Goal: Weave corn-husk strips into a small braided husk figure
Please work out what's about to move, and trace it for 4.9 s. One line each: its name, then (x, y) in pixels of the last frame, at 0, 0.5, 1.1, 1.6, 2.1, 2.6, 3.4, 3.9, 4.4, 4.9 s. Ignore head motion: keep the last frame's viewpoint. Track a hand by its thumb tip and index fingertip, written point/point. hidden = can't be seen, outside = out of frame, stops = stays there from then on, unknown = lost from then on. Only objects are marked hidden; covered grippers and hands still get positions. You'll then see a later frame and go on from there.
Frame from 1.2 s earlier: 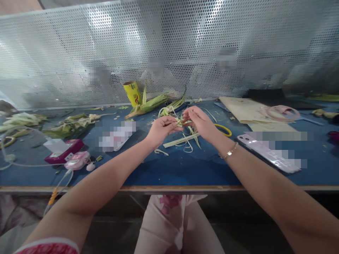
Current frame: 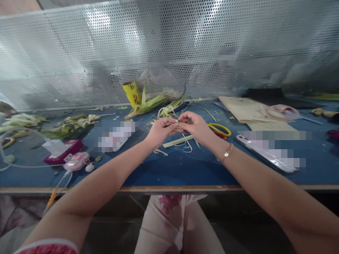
left hand: (180, 124)/(177, 124) (176, 121)/(175, 118) (177, 124)/(176, 126) (177, 124)/(175, 126) (176, 126)/(175, 129) (175, 123)/(174, 127) (171, 121)/(170, 125) (169, 119)/(167, 123) (174, 121)/(172, 124) (172, 122)/(171, 128)
right hand: (176, 124)/(180, 121) (179, 115)/(182, 121) (175, 118)/(176, 128) (176, 119)/(177, 126) (176, 120)/(178, 125) (176, 118)/(178, 123) (178, 116)/(179, 121) (180, 113)/(180, 118) (176, 116)/(182, 126) (172, 121)/(178, 128)

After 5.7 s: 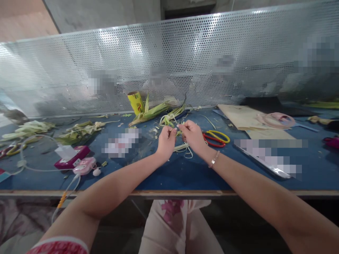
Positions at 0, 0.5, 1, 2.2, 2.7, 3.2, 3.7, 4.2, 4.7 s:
left hand: (175, 129)/(172, 133) (172, 125)/(169, 131) (175, 128)/(172, 132) (172, 128)/(171, 131) (173, 127)/(172, 130) (156, 127)/(150, 120) (169, 123)/(169, 130) (179, 128)/(178, 135) (181, 134)/(178, 135)
right hand: (177, 124)/(184, 131) (178, 124)/(185, 131) (180, 122)/(187, 128) (172, 128)/(178, 133) (176, 125)/(182, 131) stops

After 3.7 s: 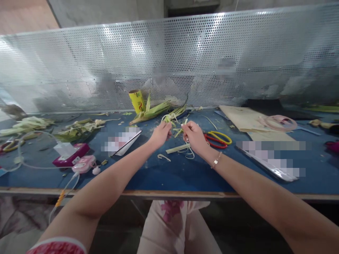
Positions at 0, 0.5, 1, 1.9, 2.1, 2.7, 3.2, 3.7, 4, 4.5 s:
left hand: (171, 122)/(171, 129) (182, 127)/(180, 135) (183, 134)/(180, 135) (173, 127)/(173, 131) (173, 126)/(172, 130) (177, 127)/(176, 130) (173, 123)/(170, 127) (172, 121)/(170, 127) (176, 126)/(173, 129) (174, 123)/(176, 129)
right hand: (181, 124)/(186, 129) (180, 125)/(184, 130) (180, 125)/(186, 130) (176, 129)/(180, 134) (175, 129)/(180, 134) (178, 124)/(184, 133) stops

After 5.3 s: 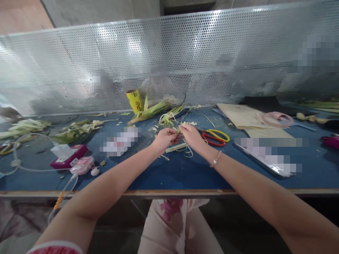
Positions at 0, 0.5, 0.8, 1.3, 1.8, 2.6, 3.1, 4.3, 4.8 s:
small braided corn-husk piece: (179, 131) (178, 131) (178, 129) (177, 129) (176, 128) (172, 131) (171, 130) (178, 128) (178, 127)
left hand: (178, 135)/(177, 134) (175, 135)/(177, 137) (174, 133)/(176, 136) (173, 134)/(177, 134) (174, 126)/(173, 133) (171, 126)/(170, 129) (170, 123)/(169, 127) (178, 127)/(174, 131) (178, 133)/(177, 133)
right hand: (178, 126)/(183, 132) (177, 125)/(182, 132) (176, 125)/(182, 131) (176, 123)/(183, 130) (176, 126)/(179, 133) (173, 135)/(176, 139) (172, 134)/(174, 140) (178, 126)/(183, 134) (178, 124)/(179, 131)

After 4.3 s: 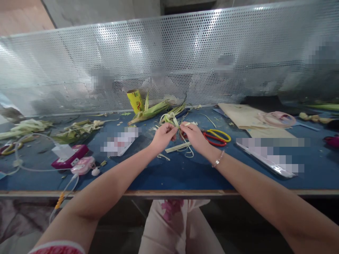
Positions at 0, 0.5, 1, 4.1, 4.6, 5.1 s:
small braided corn-husk piece: (179, 128) (178, 127) (180, 128) (175, 137) (176, 136) (177, 131)
left hand: (179, 126)/(174, 131) (179, 133)/(178, 133) (179, 131)/(178, 134) unknown

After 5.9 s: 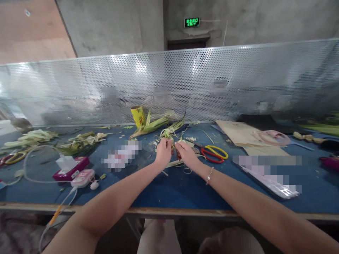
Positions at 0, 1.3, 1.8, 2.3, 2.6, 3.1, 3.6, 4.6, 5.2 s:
left hand: (172, 140)/(171, 146) (172, 138)/(169, 143) (172, 140)/(171, 143) (174, 143)/(173, 141) (175, 139)/(172, 142) (179, 144)/(172, 141) (178, 144)/(169, 139) (181, 152)/(173, 142) (181, 151)/(175, 145)
right hand: (174, 142)/(179, 150) (175, 141)/(181, 148) (177, 142)/(180, 147) (177, 144)/(179, 143) (177, 142)/(179, 144) (178, 141)/(180, 143) (176, 148)/(174, 145) (181, 139)/(182, 143) (182, 137)/(184, 135)

